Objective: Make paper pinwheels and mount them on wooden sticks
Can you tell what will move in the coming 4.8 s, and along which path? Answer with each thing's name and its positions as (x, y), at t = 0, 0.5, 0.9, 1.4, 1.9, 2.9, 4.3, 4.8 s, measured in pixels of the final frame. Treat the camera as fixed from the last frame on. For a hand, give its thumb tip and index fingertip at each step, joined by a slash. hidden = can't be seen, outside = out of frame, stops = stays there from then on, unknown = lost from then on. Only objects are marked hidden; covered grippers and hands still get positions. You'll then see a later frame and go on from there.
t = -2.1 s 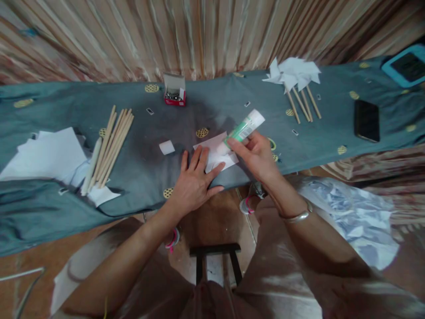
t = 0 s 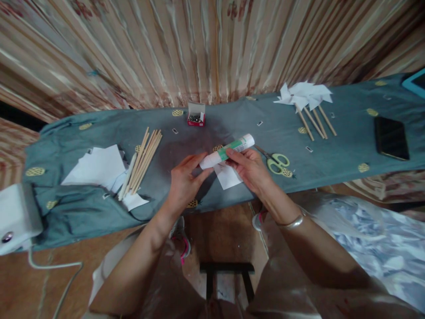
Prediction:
green and white glue stick: (232, 149) (223, 153) (193, 152) (182, 155) stops
white glue stick cap: (207, 162) (202, 165) (176, 165) (167, 168) stops
white paper pinwheel square: (228, 175) (228, 175) (228, 175) (234, 169) (238, 167) (249, 174) stops
left hand: (213, 168)/(209, 156) (211, 169)/(206, 157) (187, 164)/(186, 158) (223, 189)/(222, 175) (232, 187)/(230, 182) (244, 196)/(243, 190) (242, 199)/(247, 191) (243, 202)/(249, 192)
right hand: (226, 149)/(226, 152) (214, 156)/(216, 158) (228, 156)/(228, 153) (250, 178)/(242, 172) (248, 186)/(241, 178) (248, 190)/(240, 190) (251, 185)/(249, 188) (250, 184)/(250, 189)

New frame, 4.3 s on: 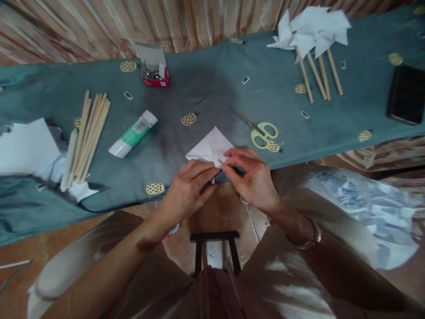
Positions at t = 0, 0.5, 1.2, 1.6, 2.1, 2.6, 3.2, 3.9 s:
white paper pinwheel square: (214, 152) (213, 150) (213, 150) (211, 150) (211, 149) (212, 153) (211, 162) (197, 169)
left hand: (214, 183)/(221, 173) (215, 186)/(222, 174) (216, 185)/(221, 172) (216, 186)/(221, 173) (216, 186)/(222, 173) (217, 181)/(222, 172) (198, 172)/(205, 168) (208, 182)/(208, 173)
right hand: (225, 166)/(223, 170) (225, 164)/(224, 170) (225, 164)/(225, 171) (228, 165)/(216, 161) (223, 168)/(211, 162) (237, 150)/(226, 131) (241, 156)/(230, 140) (231, 174)/(213, 163)

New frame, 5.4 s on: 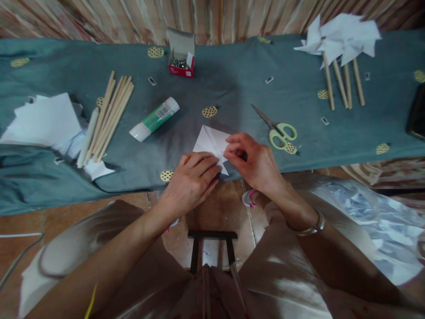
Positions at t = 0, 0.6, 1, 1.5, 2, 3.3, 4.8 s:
left hand: (217, 178)/(222, 169) (217, 178)/(221, 170) (217, 178)/(222, 171) (217, 178)/(221, 170) (217, 180)/(221, 172) (216, 180)/(221, 172) (188, 154)/(193, 150)
right hand: (227, 153)/(224, 144) (225, 153)/(222, 142) (223, 153)/(221, 144) (223, 153)/(217, 154) (222, 157)/(211, 160) (234, 153)/(219, 150) (233, 165)/(224, 157)

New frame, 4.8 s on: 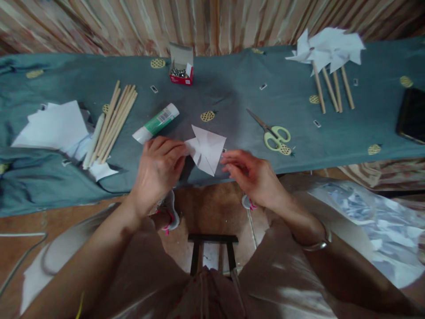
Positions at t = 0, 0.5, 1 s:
left hand: (187, 156)/(192, 152) (204, 175)/(211, 169) (206, 174)/(210, 171)
right hand: (230, 166)/(221, 159) (220, 175)/(212, 166) (216, 170)/(210, 167)

